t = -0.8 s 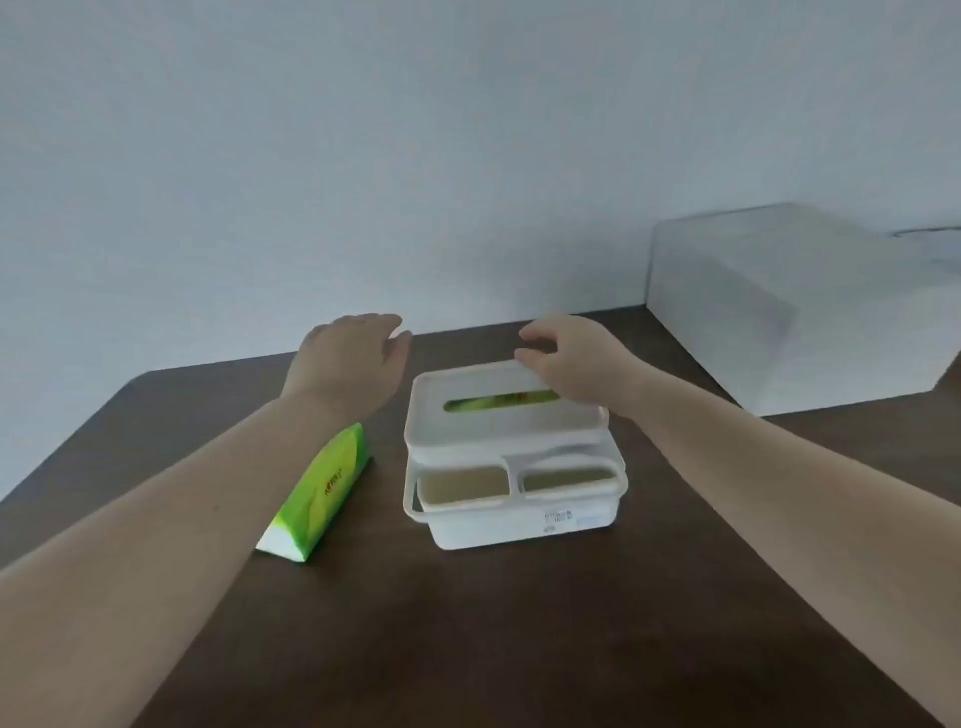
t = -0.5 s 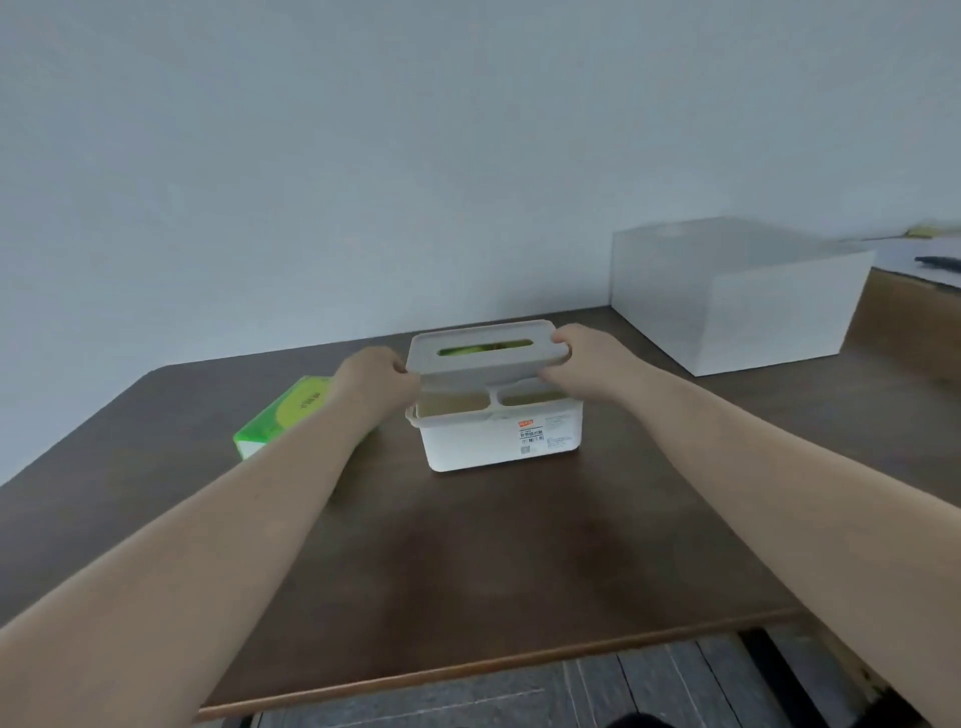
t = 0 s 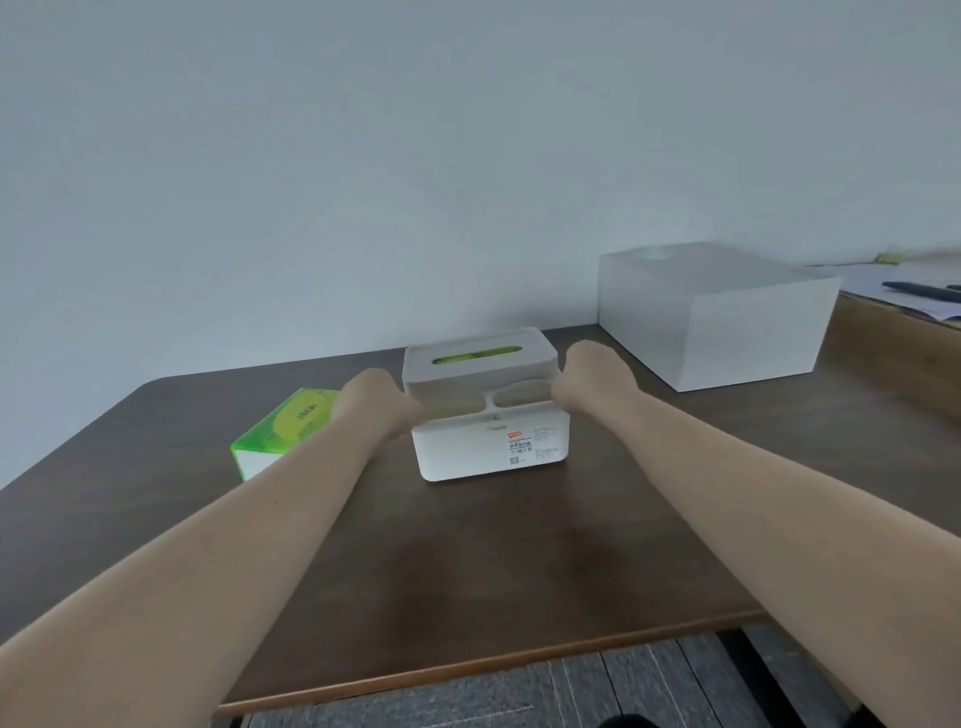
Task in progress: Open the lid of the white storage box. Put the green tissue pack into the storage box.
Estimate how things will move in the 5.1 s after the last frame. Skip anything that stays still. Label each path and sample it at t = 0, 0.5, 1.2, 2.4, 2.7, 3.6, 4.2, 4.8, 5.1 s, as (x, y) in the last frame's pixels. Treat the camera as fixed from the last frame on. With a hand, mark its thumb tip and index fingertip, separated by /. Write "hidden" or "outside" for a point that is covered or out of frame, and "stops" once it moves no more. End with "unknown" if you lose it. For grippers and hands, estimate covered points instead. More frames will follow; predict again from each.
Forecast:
white slotted box lid: (482, 374) (661, 405) (704, 435) stops
full green tissue pack: (288, 429) (288, 429) (288, 429) (307, 433) (222, 358) (423, 350) (472, 353) (478, 369) (478, 369)
crumpled green tissue wrapper: (478, 356) (478, 356) (478, 356) (461, 339) (399, 328) (299, 423) stops
left hand: (398, 413)/(400, 426) (581, 427)/(583, 435) (594, 456)/(593, 467) (326, 449)/(264, 423) (247, 376)/(182, 375) (424, 369)/(396, 326) (458, 351)/(428, 318) (431, 345)/(423, 360) (423, 357)/(417, 374)
right hand: (577, 384)/(577, 389) (761, 427)/(782, 446) (753, 429)/(756, 441) (488, 344)/(478, 348) (426, 349)/(419, 358) (473, 302)/(476, 347) (496, 327)/(540, 352) (591, 337)/(594, 356) (702, 429)/(699, 427)

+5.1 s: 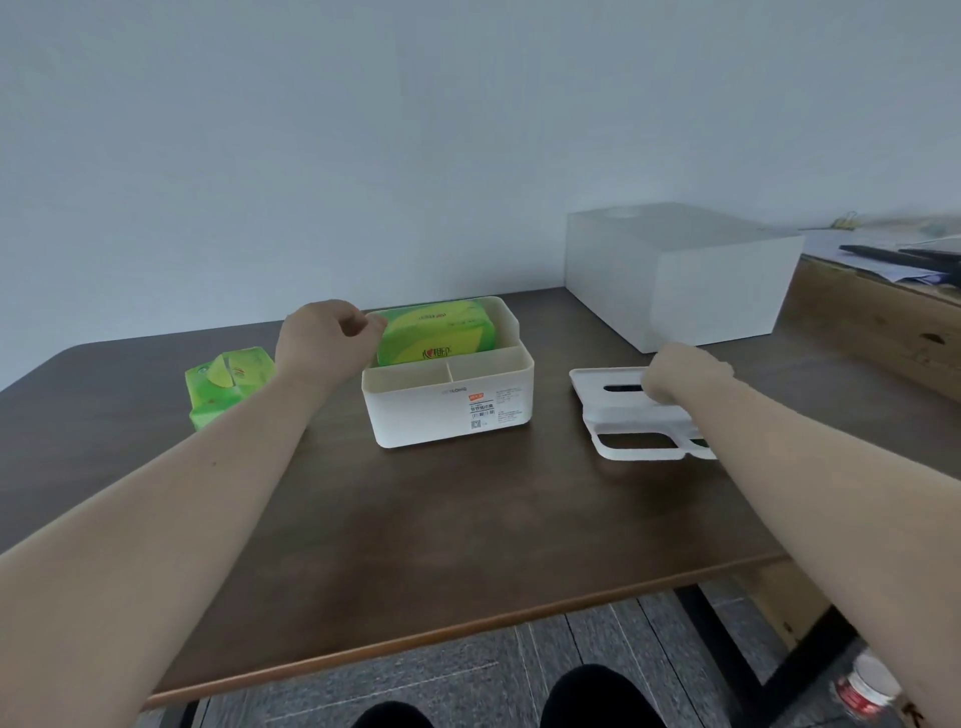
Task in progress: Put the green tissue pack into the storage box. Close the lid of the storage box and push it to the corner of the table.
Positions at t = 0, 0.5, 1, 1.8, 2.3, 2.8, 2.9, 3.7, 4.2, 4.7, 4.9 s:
white slotted box lid: (649, 408) (730, 440) (695, 451) (615, 350) (442, 317) (439, 329) (439, 330) (441, 336) stops
left hand: (375, 313)/(369, 333) (381, 332)/(379, 347) (424, 336)/(426, 358) (532, 343)/(544, 335) unknown
right hand: (665, 388)/(662, 388) (730, 415)/(749, 405) (643, 395)/(659, 394) (674, 332)/(662, 332) (490, 299)/(489, 296) (491, 307)/(505, 334) (491, 308)/(496, 328) (504, 314)/(508, 324) (507, 312)/(504, 332) (520, 327)/(523, 347) (511, 340)/(514, 339)

